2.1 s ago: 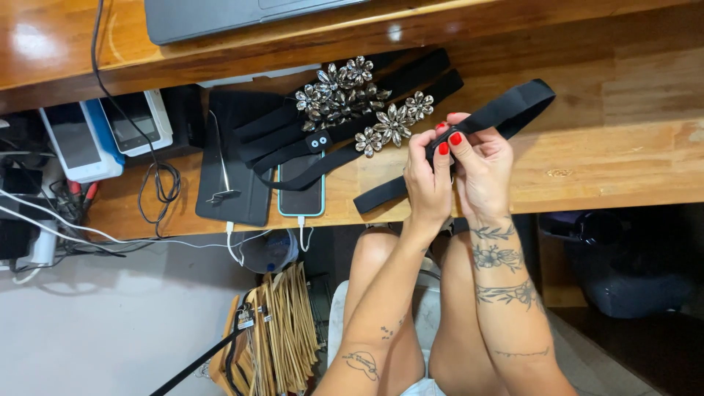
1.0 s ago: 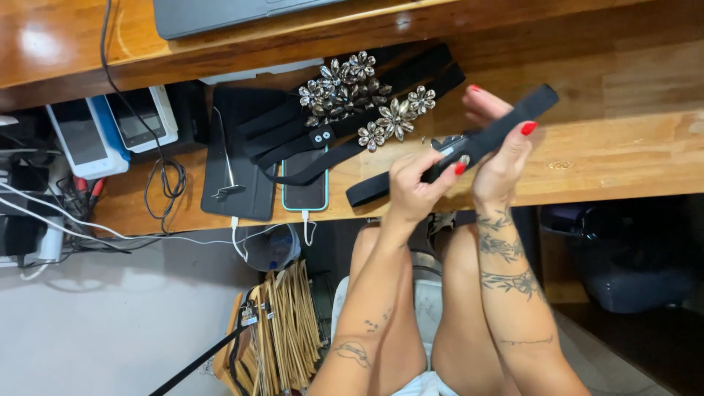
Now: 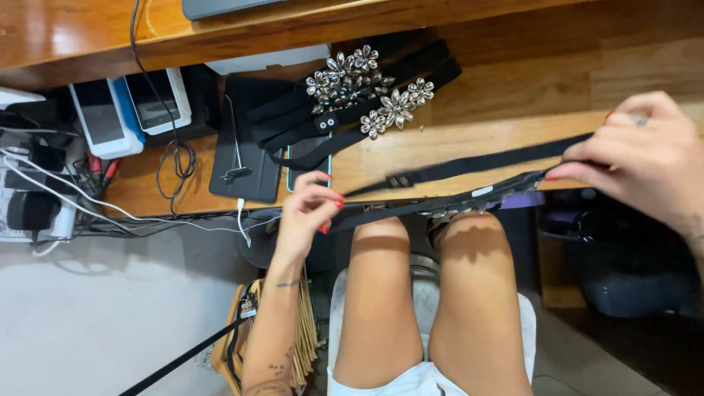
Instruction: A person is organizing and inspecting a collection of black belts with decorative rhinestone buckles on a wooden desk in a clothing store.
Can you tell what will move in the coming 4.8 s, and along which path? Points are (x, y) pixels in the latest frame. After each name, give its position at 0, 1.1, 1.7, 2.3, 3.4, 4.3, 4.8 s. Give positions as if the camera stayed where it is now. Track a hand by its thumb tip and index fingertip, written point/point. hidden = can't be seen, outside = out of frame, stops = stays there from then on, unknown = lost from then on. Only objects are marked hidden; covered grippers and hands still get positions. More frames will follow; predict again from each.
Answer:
black belt with dark rhinestone buckle: (468, 201) (386, 134) (370, 136) (370, 136) (382, 130) (444, 140) (438, 146)
left hand: (341, 205)/(340, 202) (298, 165)/(293, 173) (296, 174)/(289, 167) (429, 105)/(435, 98) (309, 167)/(283, 159) (330, 142)/(336, 153) (418, 161)/(416, 139)
right hand: (544, 174)/(566, 159) (452, 84)/(467, 95) (521, 84)/(519, 92) (501, 63)/(500, 76) (474, 87)/(484, 80) (569, 126)/(559, 129) (455, 151)/(450, 130)

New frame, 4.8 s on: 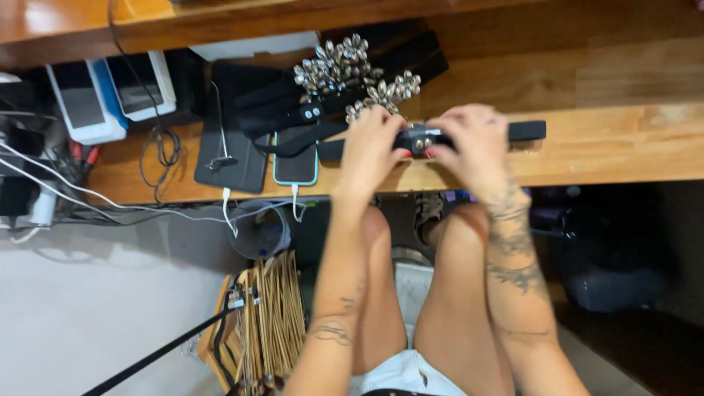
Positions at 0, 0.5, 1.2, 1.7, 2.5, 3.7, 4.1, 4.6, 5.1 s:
black belt with dark rhinestone buckle: (420, 139) (424, 127) (408, 103) (415, 98) (422, 99) (432, 101) (420, 101) (413, 112) (411, 114)
left hand: (404, 154)/(402, 132) (422, 123)/(421, 120) (395, 104)/(400, 114) (392, 100)/(398, 114) (408, 108)/(409, 124) (388, 114)/(390, 124) (398, 107)/(403, 106) (401, 116)/(409, 115) (400, 115)/(408, 119)
right hand: (440, 145)/(436, 124) (437, 113)/(433, 112) (395, 126)/(407, 89) (395, 111)/(404, 86) (415, 97)/(400, 99) (540, 81)/(503, 66) (427, 100)/(427, 85) (416, 126)/(412, 115) (415, 130)/(413, 107)

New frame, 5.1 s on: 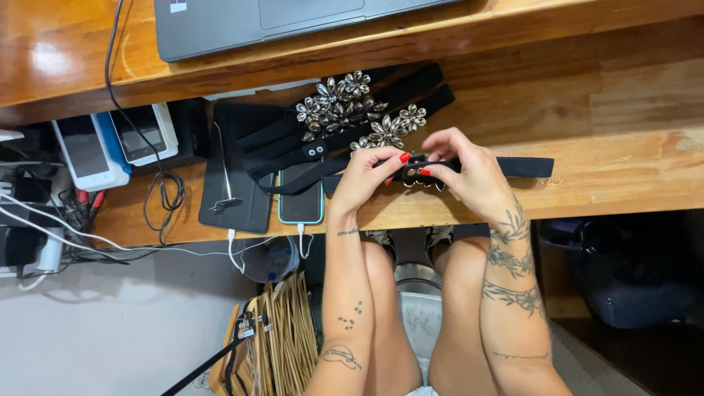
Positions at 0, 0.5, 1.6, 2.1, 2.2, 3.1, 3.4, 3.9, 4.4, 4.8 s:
black belt with dark rhinestone buckle: (421, 174) (419, 173) (417, 169) (425, 170) (425, 169) (457, 196) (535, 199) (663, 126) (693, 94) (693, 91)
left hand: (407, 157)/(416, 160) (410, 153)/(412, 161) (420, 170)/(413, 169) (428, 171)/(417, 173) (427, 170)/(417, 173) (381, 203)/(339, 202) (320, 194)/(333, 164) (496, 43)/(511, 41) (548, 17)/(551, 11) (508, 123)/(518, 111)
right hand: (424, 171)/(421, 147) (426, 166)/(423, 157) (422, 172)/(420, 154) (429, 175)/(429, 165) (429, 173)/(429, 163) (628, 169)/(643, 156) outside outside outside (679, 168)/(690, 160)

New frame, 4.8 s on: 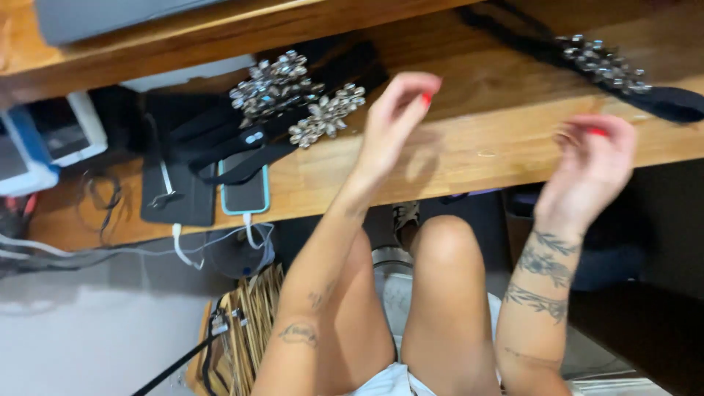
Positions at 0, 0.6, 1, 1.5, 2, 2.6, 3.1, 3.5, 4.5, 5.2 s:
black belt with silver flower buckle: (327, 114) (333, 111) (373, 132) (362, 139) (381, 132) (378, 130) (378, 133) (375, 134) (396, 129) (380, 123)
left hand: (421, 97)/(430, 84) (237, 173)/(230, 170) (235, 181)/(239, 166) (303, 171)/(294, 150) (337, 157)/(325, 141) (339, 113)/(351, 138) (340, 118)/(350, 139) (353, 118)/(354, 149) (366, 120)/(366, 115) (343, 110)/(360, 109)
right hand: (581, 132)/(589, 123) (379, 78)/(380, 57) (448, 93)/(447, 94) (411, 129)/(390, 108) (339, 131)/(329, 124) (332, 121)/(344, 110) (339, 128)/(339, 120) (376, 117)/(359, 128) (419, 91)/(424, 76) (367, 125)/(353, 101)

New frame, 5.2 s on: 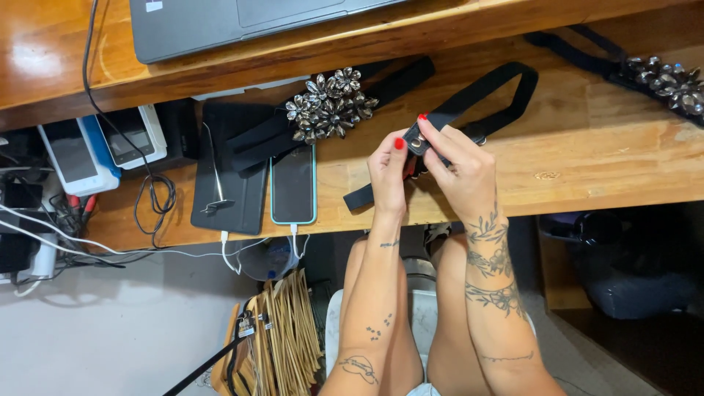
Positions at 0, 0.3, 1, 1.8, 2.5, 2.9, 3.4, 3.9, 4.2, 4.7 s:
black belt with silver flower buckle: (435, 143) (432, 143) (440, 146) (440, 151) (453, 155) (508, 199) (633, 140) (671, 123) (650, 111) (650, 111)
left hand: (404, 132)/(420, 130) (421, 135)/(424, 125) (435, 144)/(439, 137) (435, 150)/(430, 149) (421, 204)/(390, 205) (263, 203)/(313, 175) (465, 66)/(490, 55) (537, 52)/(545, 66) (429, 131)/(431, 131) (253, 157)/(235, 156)
right hand: (426, 146)/(417, 123) (427, 141)/(424, 117) (437, 136)/(439, 117) (443, 139)/(445, 130) (551, 140)/(538, 106) (641, 201)/(626, 186) outside outside (683, 205)/(677, 193) (449, 78)/(457, 52)

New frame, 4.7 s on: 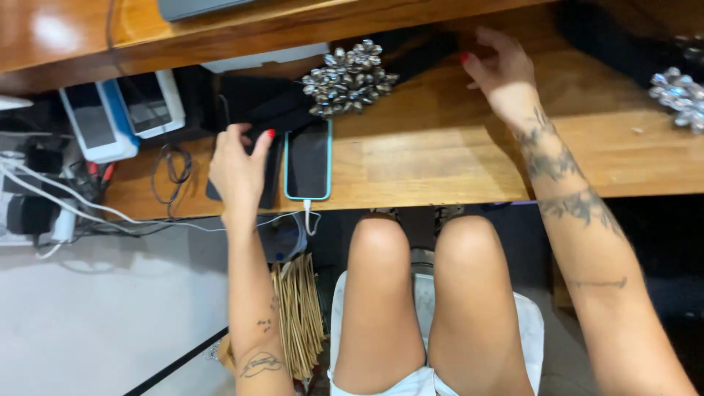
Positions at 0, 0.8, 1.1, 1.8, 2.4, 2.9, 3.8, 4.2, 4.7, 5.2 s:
black belt with dark rhinestone buckle: (354, 89) (383, 144) (362, 153) (414, 134) (414, 134) (426, 134) (420, 123) (411, 120) (405, 116) (415, 122)
left hand: (265, 132)/(247, 130) (279, 184)/(276, 192) (341, 167)/(331, 151) (412, 106)/(413, 128) (415, 112)/(420, 137) (412, 117)/(409, 146) (421, 112)/(419, 113) (403, 111)/(409, 112) (409, 110)/(406, 106) (423, 116)/(420, 109)
right hand: (469, 57)/(478, 31) (516, 99)/(482, 91) (378, 159)/(369, 135) (403, 141)/(411, 110) (420, 118)/(404, 105) (471, 99)/(435, 115) (452, 104)/(457, 90) (426, 115)/(413, 105) (427, 118)/(427, 96) (445, 111)/(454, 103)

